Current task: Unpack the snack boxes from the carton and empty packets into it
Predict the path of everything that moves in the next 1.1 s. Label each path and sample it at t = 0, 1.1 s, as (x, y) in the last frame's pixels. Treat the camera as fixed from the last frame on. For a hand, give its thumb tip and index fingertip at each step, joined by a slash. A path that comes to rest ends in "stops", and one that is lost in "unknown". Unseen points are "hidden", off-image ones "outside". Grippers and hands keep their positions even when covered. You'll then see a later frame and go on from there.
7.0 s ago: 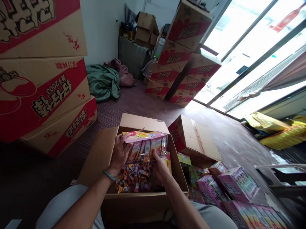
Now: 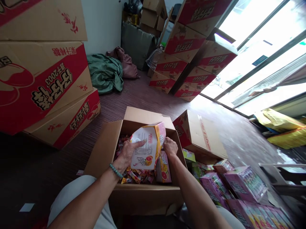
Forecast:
pink snack box with white back: (147, 146) (156, 149)
left hand: (147, 142)/(146, 140) (142, 134)/(143, 125)
right hand: (164, 139)/(162, 142) (170, 152)/(166, 147)

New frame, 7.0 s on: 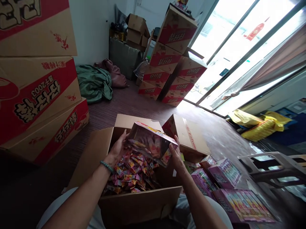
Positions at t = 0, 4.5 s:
left hand: (126, 130)/(132, 132) (145, 150)/(148, 152)
right hand: (168, 145)/(173, 135) (160, 145)/(153, 147)

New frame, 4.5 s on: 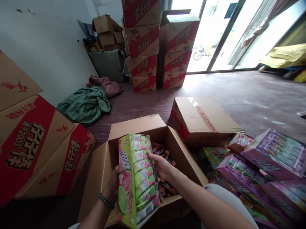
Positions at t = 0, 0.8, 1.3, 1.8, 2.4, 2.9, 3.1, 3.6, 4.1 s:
green snack box with clear tray: (138, 178) (131, 167) (130, 166) (130, 166) (140, 164) (139, 167) (148, 181) (144, 173) (139, 165)
left hand: (127, 168)/(139, 165) (126, 153)/(134, 156) (125, 152)/(130, 150) (121, 150)/(126, 146) (134, 155)/(130, 144) (133, 152)/(142, 153) (139, 158)/(145, 154) (138, 156)/(138, 148) (128, 153)/(126, 143)
right hand: (148, 153)/(142, 157) (147, 152)/(152, 159) (150, 150)/(154, 157) (151, 149)/(155, 157) (153, 147)/(153, 147) (147, 162)/(141, 151) unknown

